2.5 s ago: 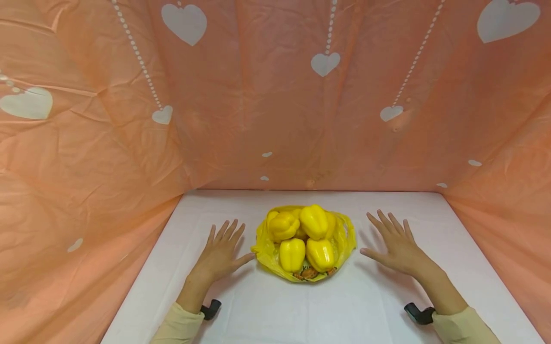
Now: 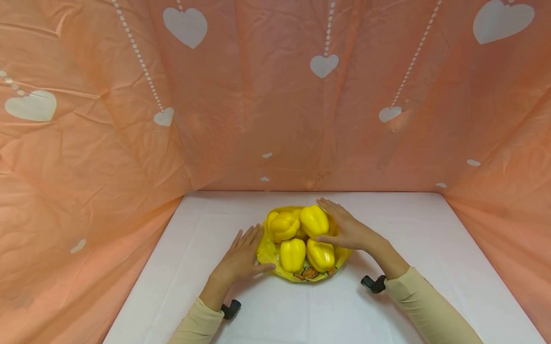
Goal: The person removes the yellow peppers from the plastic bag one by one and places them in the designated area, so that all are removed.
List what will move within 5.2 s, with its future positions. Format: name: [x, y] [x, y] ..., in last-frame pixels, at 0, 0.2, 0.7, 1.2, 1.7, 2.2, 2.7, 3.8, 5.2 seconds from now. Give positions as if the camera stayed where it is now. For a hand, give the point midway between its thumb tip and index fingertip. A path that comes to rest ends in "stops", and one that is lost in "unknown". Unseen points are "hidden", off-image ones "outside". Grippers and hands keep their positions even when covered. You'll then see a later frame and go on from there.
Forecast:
yellow bell pepper: [314, 222] [314, 222] [314, 222] [315, 222] [320, 219] [334, 213] [346, 211] [361, 211] [366, 214]
right hand: [314, 221] [314, 221] [314, 222] [314, 222] [320, 219] [333, 214] [346, 212] [361, 212] [365, 214]

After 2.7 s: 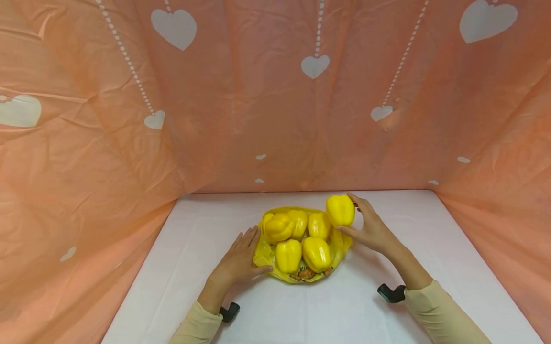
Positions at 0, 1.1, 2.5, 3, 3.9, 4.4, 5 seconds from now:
yellow bell pepper: [340, 210] [356, 210] [360, 213] stops
right hand: [340, 212] [356, 211] [359, 213] [360, 214] [353, 215] [339, 225] [325, 243]

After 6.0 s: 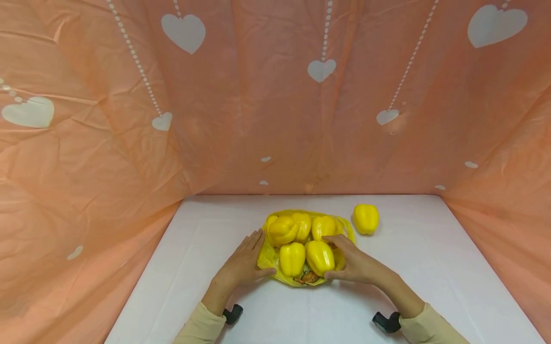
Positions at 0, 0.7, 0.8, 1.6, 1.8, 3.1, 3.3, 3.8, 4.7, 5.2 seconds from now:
yellow bell pepper: [320, 258] [320, 257] [320, 258] [323, 256] [325, 254] [351, 234] [358, 230] [369, 223] [388, 217] [395, 216]
right hand: [320, 258] [319, 259] [319, 259] [323, 256] [325, 254] [353, 235] [358, 232] [370, 225] [389, 218] [395, 217]

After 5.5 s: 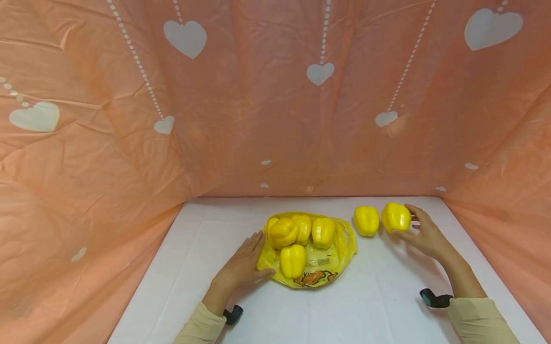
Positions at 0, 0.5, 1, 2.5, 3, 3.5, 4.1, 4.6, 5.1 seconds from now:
right hand: [396, 219] [394, 221] [390, 221] [390, 221] [386, 215] [374, 215] [355, 221] [340, 226] [328, 229]

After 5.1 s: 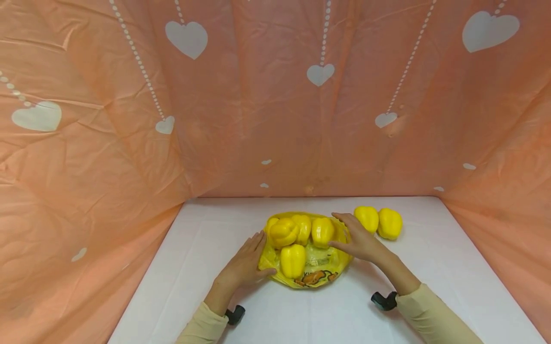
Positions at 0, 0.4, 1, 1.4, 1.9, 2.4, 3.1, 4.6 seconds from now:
yellow bell pepper: [322, 232] [322, 232] [322, 232] [322, 232] [323, 231] [324, 233] [325, 230] [349, 226]
right hand: [328, 229] [323, 229] [321, 230] [322, 231] [322, 231] [323, 232] [325, 229] [351, 227]

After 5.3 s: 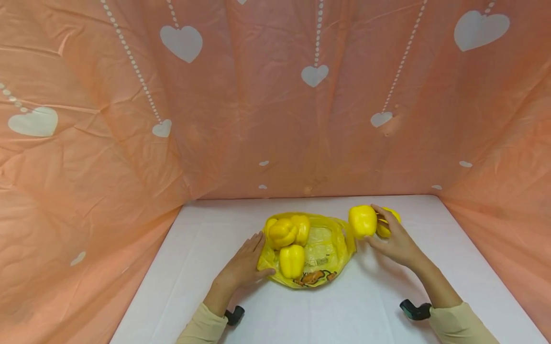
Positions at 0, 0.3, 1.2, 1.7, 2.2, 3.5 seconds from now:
yellow bell pepper: [362, 222] [370, 220] [394, 213] [404, 212] [413, 212] [415, 221]
right hand: [365, 222] [373, 221] [397, 214] [407, 213] [413, 213] [419, 221]

